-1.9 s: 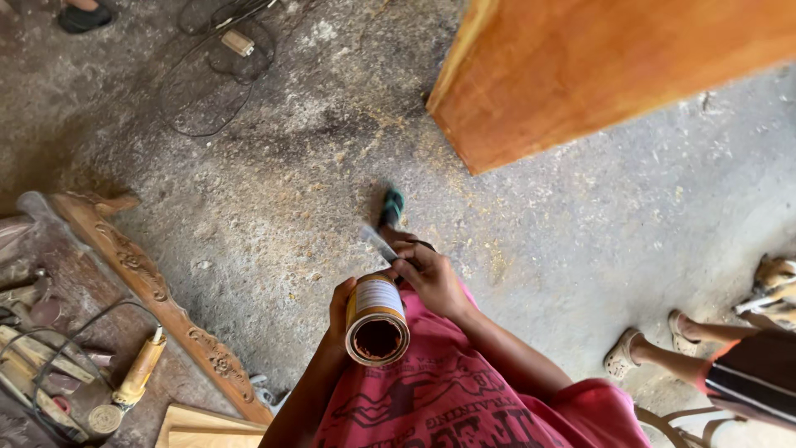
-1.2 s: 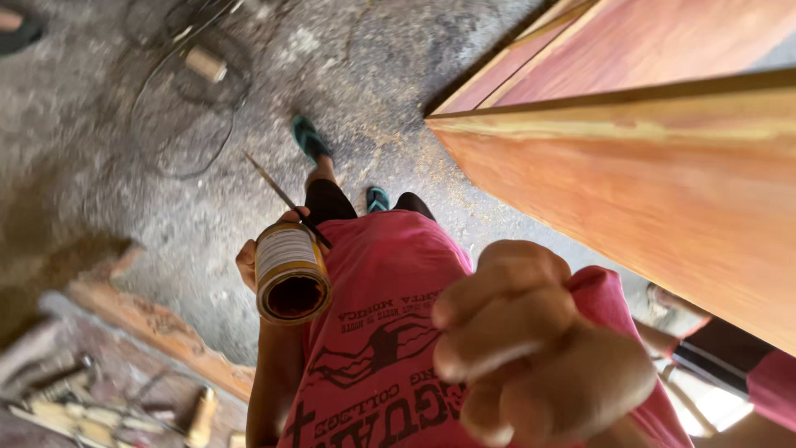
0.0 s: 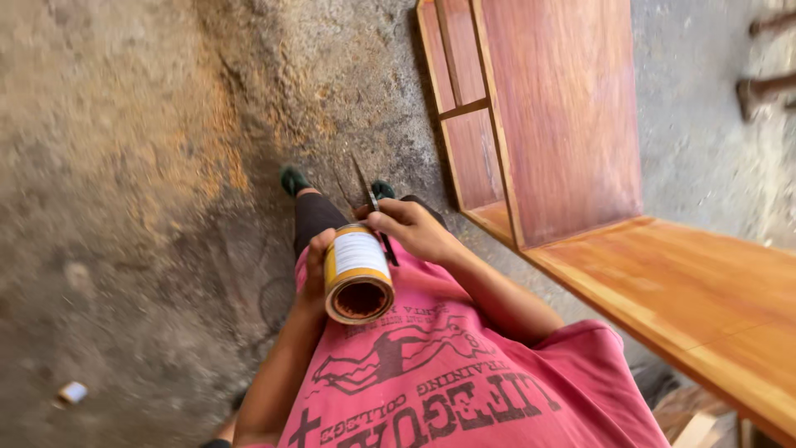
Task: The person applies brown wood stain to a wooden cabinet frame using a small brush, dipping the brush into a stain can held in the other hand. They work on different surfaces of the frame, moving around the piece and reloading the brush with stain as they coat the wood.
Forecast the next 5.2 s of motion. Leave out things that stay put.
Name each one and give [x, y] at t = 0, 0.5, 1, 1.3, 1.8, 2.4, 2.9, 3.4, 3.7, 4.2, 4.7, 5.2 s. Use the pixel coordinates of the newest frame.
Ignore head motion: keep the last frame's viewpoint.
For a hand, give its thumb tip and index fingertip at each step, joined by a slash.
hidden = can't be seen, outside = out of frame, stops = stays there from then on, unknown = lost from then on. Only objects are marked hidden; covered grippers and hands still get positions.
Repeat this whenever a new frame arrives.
yellow can of wood stain: [358, 277] [313, 101] [339, 88] [341, 144] [388, 178] [438, 169] [434, 167] [446, 155] stops
thin knife-like stain applicator: [374, 208] [370, 107] [368, 206] [381, 221] [400, 210] [449, 214] [448, 181] [451, 218] [456, 209] [454, 202] stops
left hand: [326, 231]/[370, 225] [294, 45]/[330, 73] [341, 65]/[366, 103] [351, 126]/[364, 157] [396, 155]/[404, 173] [446, 144]/[451, 161] [443, 141]/[448, 157] [448, 128]/[453, 142] [452, 128]/[455, 144] [447, 125]/[452, 141] stops
right hand: [375, 219]/[363, 217] [368, 132]/[378, 120] [357, 224]/[365, 216] [376, 240]/[378, 231] [395, 218]/[400, 215] [443, 215]/[455, 215] [442, 194]/[452, 184] [444, 221]/[455, 222] [451, 211]/[461, 209] [451, 204]/[460, 201] [457, 197]/[469, 192] [454, 198]/[466, 193]

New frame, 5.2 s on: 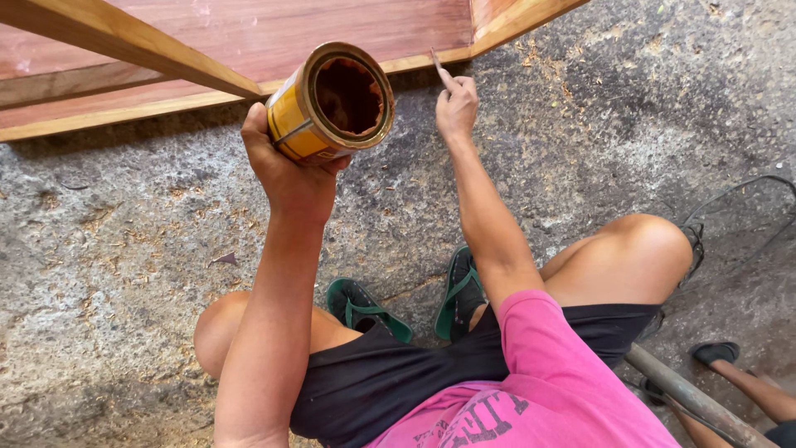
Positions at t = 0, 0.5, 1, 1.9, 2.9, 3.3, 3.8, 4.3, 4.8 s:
yellow can of wood stain: [331, 105] [336, 100] [335, 99] [328, 102] [335, 103] [331, 99] [331, 95] [326, 97] [351, 105]
thin knife-like stain applicator: [443, 75] [440, 76] [464, 74] [459, 64] [463, 82] [462, 80] [469, 65] [458, 65] [391, 100]
left hand: [251, 107]/[304, 93] [258, 102]/[309, 89] [254, 102]/[305, 85] [249, 103]/[303, 84] [256, 102]/[308, 85] [250, 99]/[305, 83] [251, 97]/[303, 82] [252, 79]/[301, 57] [275, 80]/[325, 59]
right hand: [441, 78]/[433, 46] [447, 76]/[441, 48] [450, 81]/[466, 53] [450, 67]/[462, 43] [454, 90]/[469, 58] [454, 88]/[469, 56] [461, 80]/[472, 49] [483, 73]/[480, 55] [429, 119]/[414, 100]

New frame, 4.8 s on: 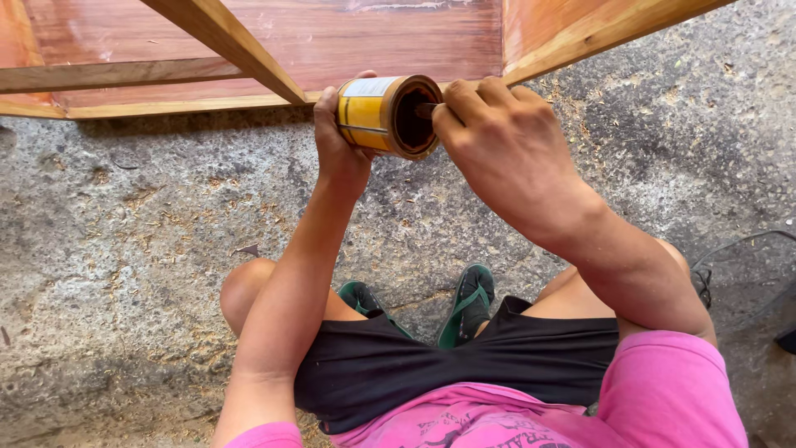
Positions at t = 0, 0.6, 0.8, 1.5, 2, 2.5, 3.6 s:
yellow can of wood stain: [389, 117] [365, 98] [357, 98] [349, 103] [352, 103] [353, 103] [332, 96]
thin knife-like stain applicator: [432, 112] [510, 91] [466, 94] [440, 100] [433, 100] [457, 99] [467, 96]
left hand: [326, 89]/[372, 75] [299, 88]/[342, 78] [290, 95]/[332, 82] [280, 104]/[327, 88] [282, 104]/[328, 88] [281, 99]/[329, 82] [276, 97]/[324, 76]
right hand: [463, 132]/[451, 114] [516, 113]/[517, 84] [472, 104]/[468, 73] [444, 106]/[438, 81] [437, 102]/[429, 80] [459, 107]/[458, 81] [467, 100]/[467, 73]

